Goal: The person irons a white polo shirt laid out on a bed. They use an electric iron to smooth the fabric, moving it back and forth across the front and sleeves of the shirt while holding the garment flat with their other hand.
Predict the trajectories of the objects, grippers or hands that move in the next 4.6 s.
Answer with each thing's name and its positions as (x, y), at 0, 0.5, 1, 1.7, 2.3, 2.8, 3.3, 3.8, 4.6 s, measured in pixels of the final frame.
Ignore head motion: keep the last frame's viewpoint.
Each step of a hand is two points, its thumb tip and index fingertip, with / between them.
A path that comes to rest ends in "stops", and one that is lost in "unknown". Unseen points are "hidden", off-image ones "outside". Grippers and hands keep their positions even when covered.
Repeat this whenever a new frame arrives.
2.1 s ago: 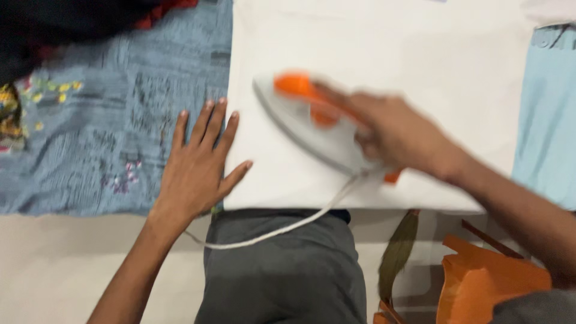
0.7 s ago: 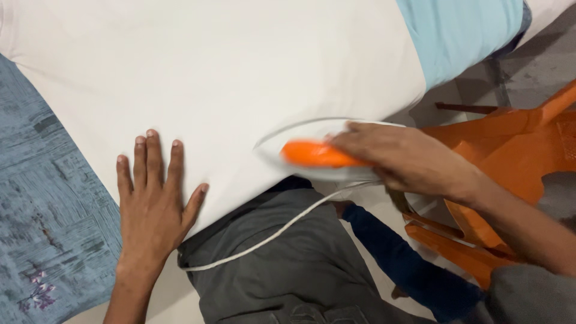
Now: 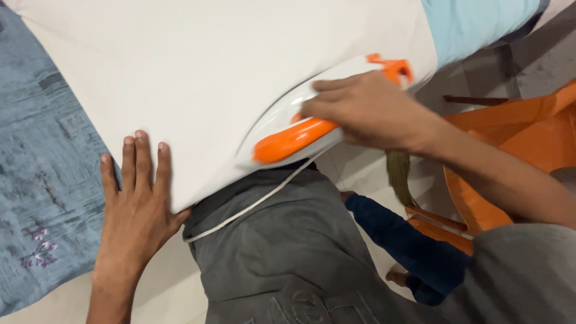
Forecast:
orange and white electric iron: (317, 115) (385, 95) (392, 83) outside outside outside outside outside outside
left hand: (189, 216)/(161, 146) (190, 215)/(151, 151) (204, 215)/(146, 147) (155, 66)/(107, 18) (145, 57)/(92, 9) (146, 55)/(95, 5) (145, 56)/(93, 7) (144, 57)/(95, 11) (146, 59)/(96, 13)
right hand: (340, 111)/(303, 111) (397, 93)/(376, 76) (401, 81)/(414, 57) outside outside outside outside outside outside

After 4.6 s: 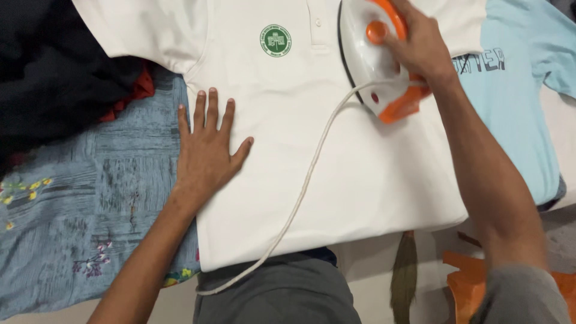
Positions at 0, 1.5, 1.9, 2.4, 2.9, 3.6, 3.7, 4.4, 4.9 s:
orange and white electric iron: (380, 56) (382, 7) (380, 6) outside (425, 178) (429, 113) (441, 176) (444, 148) (412, 255)
left hand: (250, 138)/(229, 99) (251, 138)/(232, 97) (252, 136)/(232, 95) (250, 134)/(233, 94) (249, 134)/(231, 94) (245, 140)/(227, 100) (241, 148)/(225, 109) (264, 246)/(262, 203) (248, 280)/(246, 242)
right hand: (387, 34)/(393, 5) outside outside outside (432, 176)/(439, 128) (438, 98)/(454, 58) (453, 168)/(465, 129) (457, 149)/(464, 104) (437, 281)/(403, 240)

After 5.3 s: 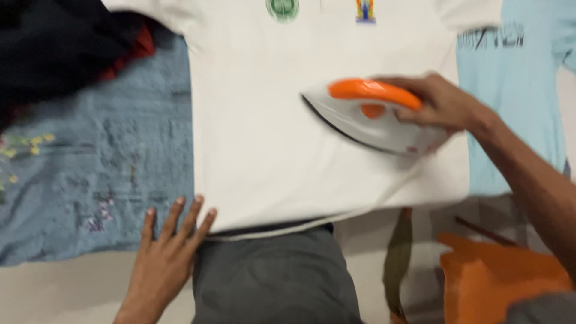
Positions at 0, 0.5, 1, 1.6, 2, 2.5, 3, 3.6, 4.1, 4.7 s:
orange and white electric iron: (378, 117) (343, 206) (321, 136) outside outside outside outside outside outside outside
left hand: (187, 251)/(215, 208) (216, 241)/(202, 219) (219, 201)/(209, 143) (212, 193)/(193, 134) (215, 193)/(195, 133) (210, 183)/(204, 144) (209, 172)/(209, 143) (214, 173)/(213, 151) (223, 174)/(219, 156) (225, 171)/(221, 155)
right hand: (395, 117)/(373, 80) (368, 229)/(329, 194) (346, 145)/(313, 118) outside outside outside outside outside outside outside

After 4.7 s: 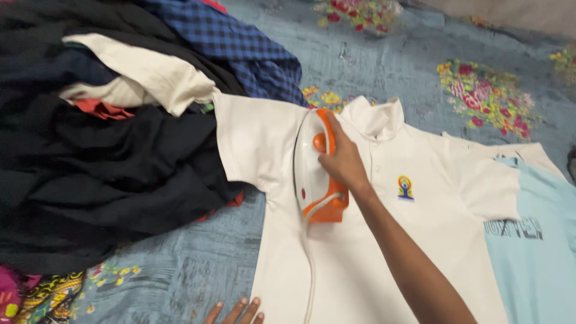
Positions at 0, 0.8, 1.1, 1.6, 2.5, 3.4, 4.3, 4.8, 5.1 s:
orange and white electric iron: (320, 166) (294, 169) (294, 182) (297, 160) (340, 177) (348, 201) (334, 167) outside outside
left hand: outside/(257, 312) outside/(256, 310) outside/(255, 311) outside/(254, 314) outside/(256, 321) outside/(251, 292) outside/(259, 285) outside/(258, 297) outside/(266, 298)
right hand: (325, 158)/(329, 112) (300, 143)/(314, 115) (301, 170)/(312, 130) (303, 149)/(312, 111) (339, 163)/(338, 125) (356, 196)/(346, 152) (336, 157)/(332, 117) outside/(430, 264) outside/(466, 268)

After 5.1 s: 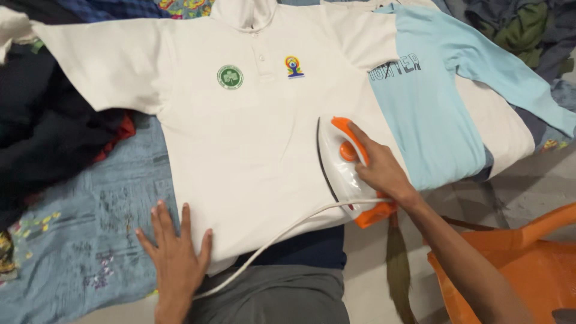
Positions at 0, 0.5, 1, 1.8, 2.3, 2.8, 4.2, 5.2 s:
orange and white electric iron: (351, 169) (316, 67) (315, 93) (307, 157) (362, 238) (343, 127) (403, 189) (330, 212)
left hand: (210, 231)/(184, 204) (256, 176)/(238, 146) (254, 176)/(237, 147) (237, 256)/(227, 221) (261, 230)/(248, 202) (290, 217)/(280, 189) (286, 216)/(283, 192) (215, 283)/(198, 248)
right hand: (361, 165)/(349, 118) (315, 50)/(318, 14) (327, 88)/(319, 53) (314, 154)/(301, 145) (379, 237)/(350, 218) (356, 121)/(348, 119) (411, 187)/(410, 169) (347, 217)/(331, 210)

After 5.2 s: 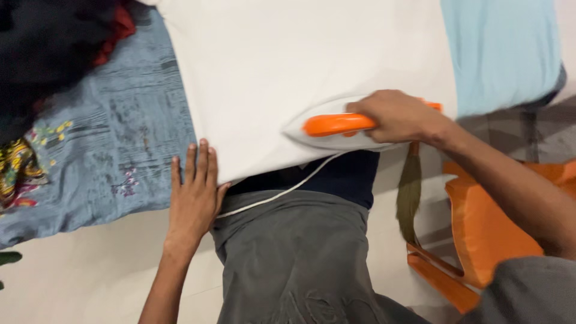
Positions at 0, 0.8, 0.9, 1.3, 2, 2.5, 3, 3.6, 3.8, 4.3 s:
orange and white electric iron: (356, 124) (463, 135) (462, 147) (421, 115) (440, 111) (435, 57) (412, 17) (454, 138) (449, 146) (315, 110)
left hand: (229, 184)/(210, 149) (228, 170)/(200, 181) (231, 164)/(203, 176) (281, 147)/(274, 109) (277, 150)/(269, 113) (275, 150)/(267, 113) (274, 146)/(267, 107) (271, 147)/(263, 110) (267, 157)/(252, 116) (237, 190)/(207, 152)
right hand: (374, 131)/(358, 122) (479, 153)/(467, 142) (481, 162)/(473, 151) (425, 110)/(445, 80) (452, 106)/(466, 64) (446, 43)/outside outside (467, 136)/(486, 95) (453, 140)/(466, 104) (324, 108)/(303, 71)

